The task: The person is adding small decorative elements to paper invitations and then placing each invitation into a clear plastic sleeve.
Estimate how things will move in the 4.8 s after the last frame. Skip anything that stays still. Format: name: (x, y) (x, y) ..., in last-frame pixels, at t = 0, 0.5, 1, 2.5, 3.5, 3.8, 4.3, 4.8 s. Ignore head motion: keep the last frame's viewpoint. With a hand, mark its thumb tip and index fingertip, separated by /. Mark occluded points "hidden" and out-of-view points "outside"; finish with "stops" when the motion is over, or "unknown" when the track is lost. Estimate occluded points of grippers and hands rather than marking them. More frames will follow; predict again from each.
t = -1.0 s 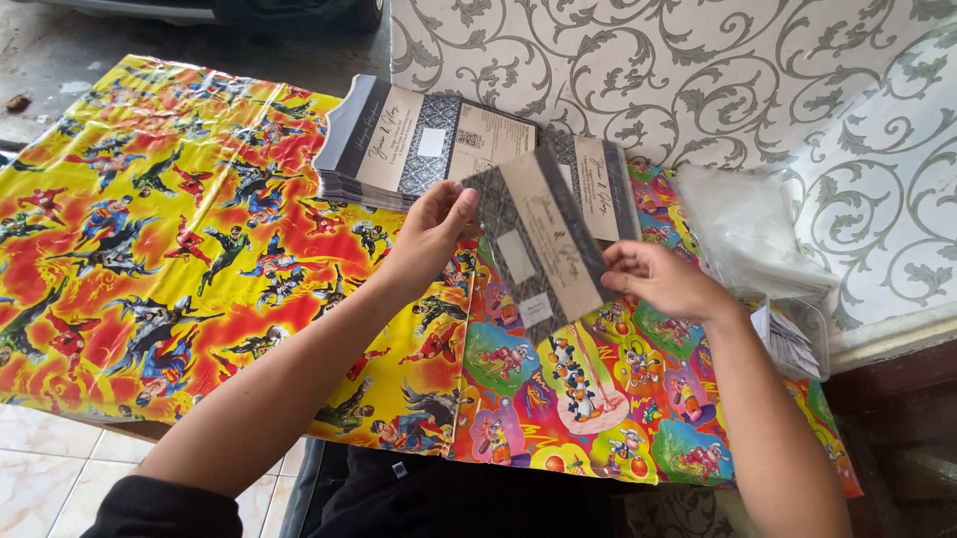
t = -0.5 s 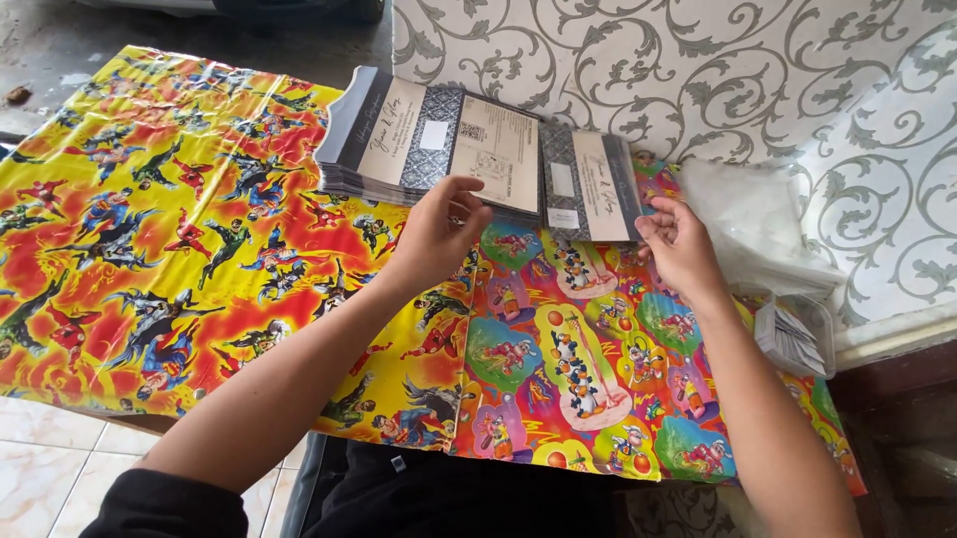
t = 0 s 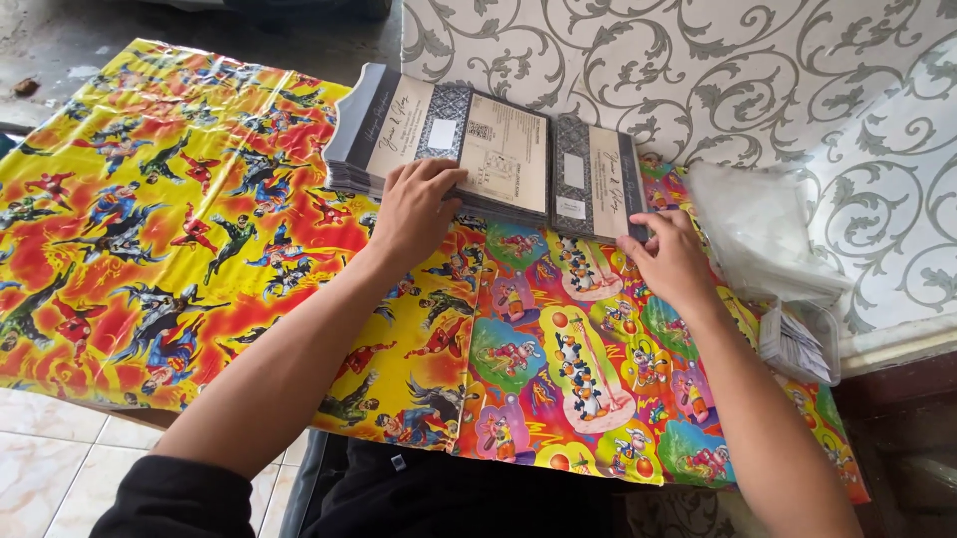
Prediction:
beige and gray scalloped invitation card: (443, 138) (519, 167) (555, 271) (564, 346) (564, 345) (566, 343) (583, 340) (584, 339)
left hand: (453, 202)/(466, 177) (443, 163)/(449, 134) (471, 227)/(512, 212) (536, 331)/(527, 287) (535, 334)/(524, 285) (540, 324)/(528, 283) (528, 316)/(513, 298) (522, 320)/(511, 295)
right hand: (623, 240)/(634, 220) (616, 232)/(632, 208) (669, 202)/(646, 198) (599, 271)/(586, 266) (598, 279)/(586, 274) (556, 289)/(544, 280) (585, 284)/(572, 279) (612, 272)/(602, 275)

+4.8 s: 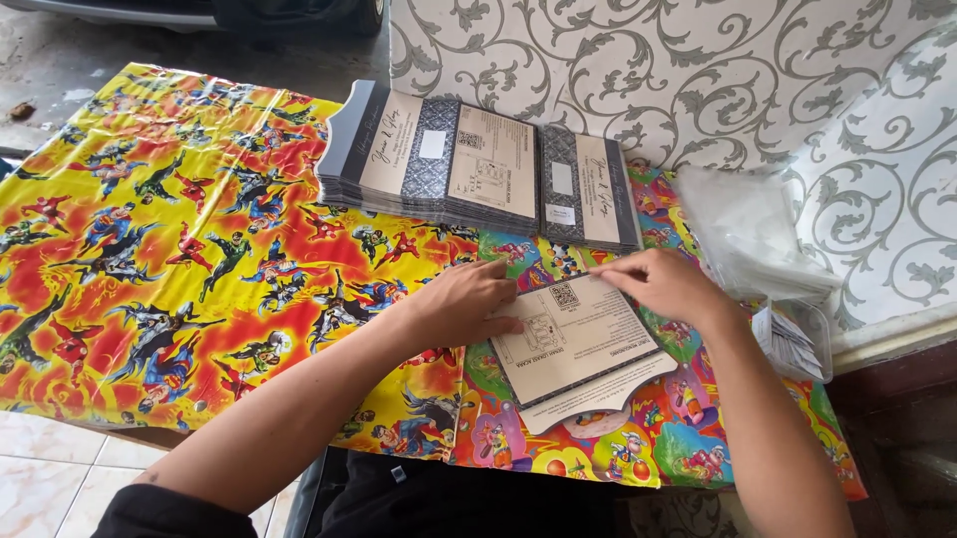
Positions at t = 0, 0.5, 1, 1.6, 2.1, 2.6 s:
beige and gray scalloped invitation card: (577, 345) (577, 346) (575, 346) (584, 349) (605, 342) (584, 341)
left hand: (517, 329)/(506, 304) (518, 330)/(508, 304) (520, 330)/(506, 303) (522, 325)/(523, 302) (520, 323)/(511, 306) (531, 381)/(533, 320)
right hand: (604, 278)/(595, 282) (588, 289)/(581, 289) (579, 290)/(570, 285) (570, 313)/(556, 298) (600, 310)/(590, 290) (578, 305)/(592, 297)

